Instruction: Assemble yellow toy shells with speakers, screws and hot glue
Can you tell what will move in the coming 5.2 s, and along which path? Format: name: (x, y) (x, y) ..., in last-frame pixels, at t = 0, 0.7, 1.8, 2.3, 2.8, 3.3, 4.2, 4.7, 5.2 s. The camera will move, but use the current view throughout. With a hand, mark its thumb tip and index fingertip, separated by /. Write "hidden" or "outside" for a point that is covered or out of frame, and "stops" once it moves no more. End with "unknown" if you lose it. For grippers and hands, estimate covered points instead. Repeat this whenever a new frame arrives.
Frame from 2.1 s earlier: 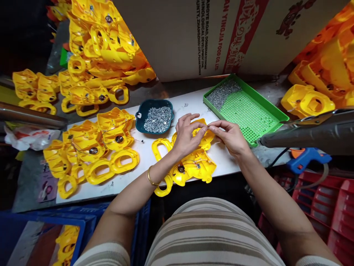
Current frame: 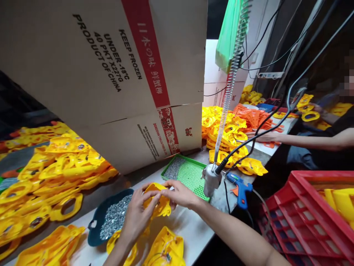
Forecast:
yellow toy shell: (145, 214) (132, 262) hidden (219, 147) (218, 129) (218, 115) hidden hidden hidden
yellow toy shell: (165, 251) outside hidden (219, 153) (218, 135) (218, 120) hidden hidden hidden
yellow toy shell: (50, 250) (50, 250) (50, 250) (50, 250) (50, 250) (50, 250) (50, 250) (50, 250) outside
left hand: (158, 196)/(160, 196) (159, 234)/(156, 221) unknown
right hand: (159, 193)/(159, 192) (156, 235)/(155, 229) (262, 189)/(254, 187) (222, 146)/(217, 148) unknown

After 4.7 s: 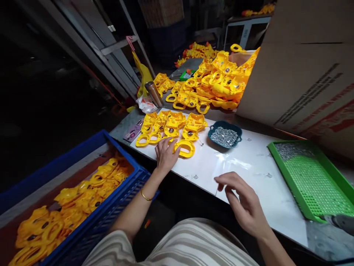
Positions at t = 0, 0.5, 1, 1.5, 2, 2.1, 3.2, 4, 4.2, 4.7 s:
yellow toy shell: (191, 133) (190, 133) (191, 134) (211, 148) (246, 173) (247, 172) (271, 187) (267, 184) (271, 185) (271, 185)
yellow toy shell: hidden hidden hidden (208, 157) (243, 179) (244, 179) (234, 168) (243, 166) stops
small round speaker with wires: (190, 134) (190, 134) (191, 134) (209, 149) (244, 172) (245, 172) (267, 186) (267, 184) (268, 183) (269, 188)
left hand: (179, 148)/(177, 141) (185, 146)/(181, 144) (186, 148)/(183, 147) (200, 165)/(203, 160) (227, 187)/(233, 181) (229, 187)/(235, 181) (220, 180)/(222, 172) (245, 184)/(247, 182) (255, 184)/(260, 182) (272, 188)/(265, 186)
right hand: (229, 192)/(217, 182) (210, 178)/(195, 169) (195, 150)/(198, 147) (211, 172)/(213, 163) (248, 201)/(241, 190) (251, 202)/(241, 190) (291, 217)/(287, 208) (259, 186)/(258, 189) (270, 184)/(267, 184) (275, 186)/(272, 182)

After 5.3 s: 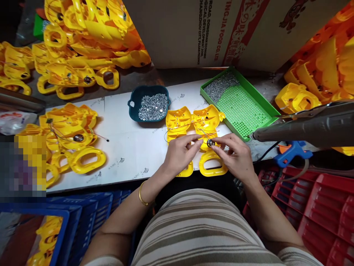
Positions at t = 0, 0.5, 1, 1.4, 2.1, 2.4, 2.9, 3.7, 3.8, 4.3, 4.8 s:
small round speaker with wires: (210, 143) (208, 140) (207, 137) (206, 137) (204, 135) (204, 135) stops
left hand: (203, 141)/(202, 138) (206, 132)/(204, 128) (200, 131)/(204, 127) (197, 137)/(204, 129) (204, 136)/(206, 130) (204, 137)/(206, 130) (204, 138)/(204, 133) (202, 139)/(203, 134) (202, 139)/(203, 134) (200, 147)/(201, 134) (208, 173)/(207, 158)
right hand: (213, 147)/(211, 140) (210, 143)/(210, 138) (209, 138)/(209, 133) (208, 138)/(208, 134) (209, 138)/(207, 134) (208, 138)/(207, 136) (209, 138)/(206, 135) (222, 138)/(217, 134) (234, 142)/(229, 137) (228, 146)/(227, 140) (222, 145)/(223, 145)

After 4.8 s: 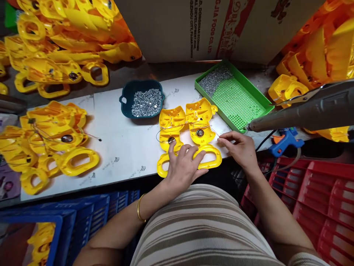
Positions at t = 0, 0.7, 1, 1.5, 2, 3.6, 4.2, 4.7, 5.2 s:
yellow toy shell: (171, 140) (171, 140) (171, 140) (171, 140) (169, 146) (169, 156) (167, 152) (166, 150) (172, 149)
small round speaker with wires: (171, 140) (171, 140) (171, 140) (171, 140) (171, 140) hidden hidden (175, 147) (173, 147)
left hand: (205, 167)/(204, 152) (203, 168)/(203, 163) (204, 166)/(204, 161) (209, 166)/(208, 159) (162, 146)/(156, 139) (173, 155)/(176, 142) (171, 148)/(178, 143) (157, 152)/(153, 143) (173, 156)/(158, 135)
right hand: (218, 139)/(219, 138) (206, 142)/(203, 142) (205, 142)/(204, 142) (213, 151)/(203, 140) (181, 149)/(179, 145) unknown

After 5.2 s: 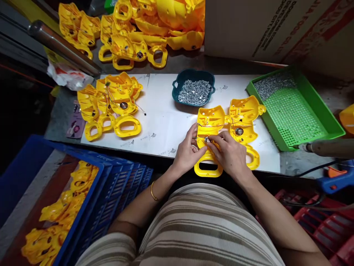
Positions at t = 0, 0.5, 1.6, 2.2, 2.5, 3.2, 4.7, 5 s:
left hand: (206, 148)/(197, 123) (206, 149)/(197, 125) (204, 145)/(196, 121) (211, 131)/(211, 120) (216, 128)/(214, 128) (209, 131)/(215, 129) (203, 161)/(198, 160) (202, 161)/(198, 159)
right hand: (208, 142)/(210, 139) (208, 142)/(207, 139) (222, 138)/(217, 134) (231, 122)/(230, 119) (230, 121)/(230, 121) (218, 145)/(215, 148) (208, 151)/(208, 151) (210, 160)/(205, 150)

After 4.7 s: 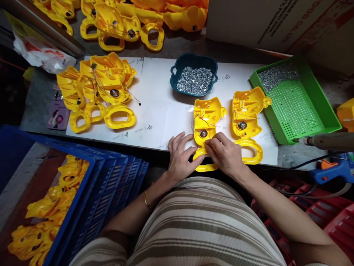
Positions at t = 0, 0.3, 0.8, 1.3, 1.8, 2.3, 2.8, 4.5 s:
yellow toy shell: (205, 134) (204, 134) (202, 135) (204, 134) (206, 136) (206, 138) (205, 142) (202, 140)
left hand: (202, 155)/(197, 153) (202, 154)/(197, 153) (197, 151)/(192, 149) (196, 125)/(195, 124) (199, 129)/(202, 122) (201, 135)/(203, 134) (209, 129)/(206, 117) (213, 127)/(213, 124)
right hand: (207, 144)/(207, 144) (210, 154)/(204, 143) (217, 150)/(210, 139) (208, 118)/(199, 111) (211, 115)/(206, 113) (212, 119)/(208, 117) (214, 121)/(209, 113) (220, 129)/(215, 126)

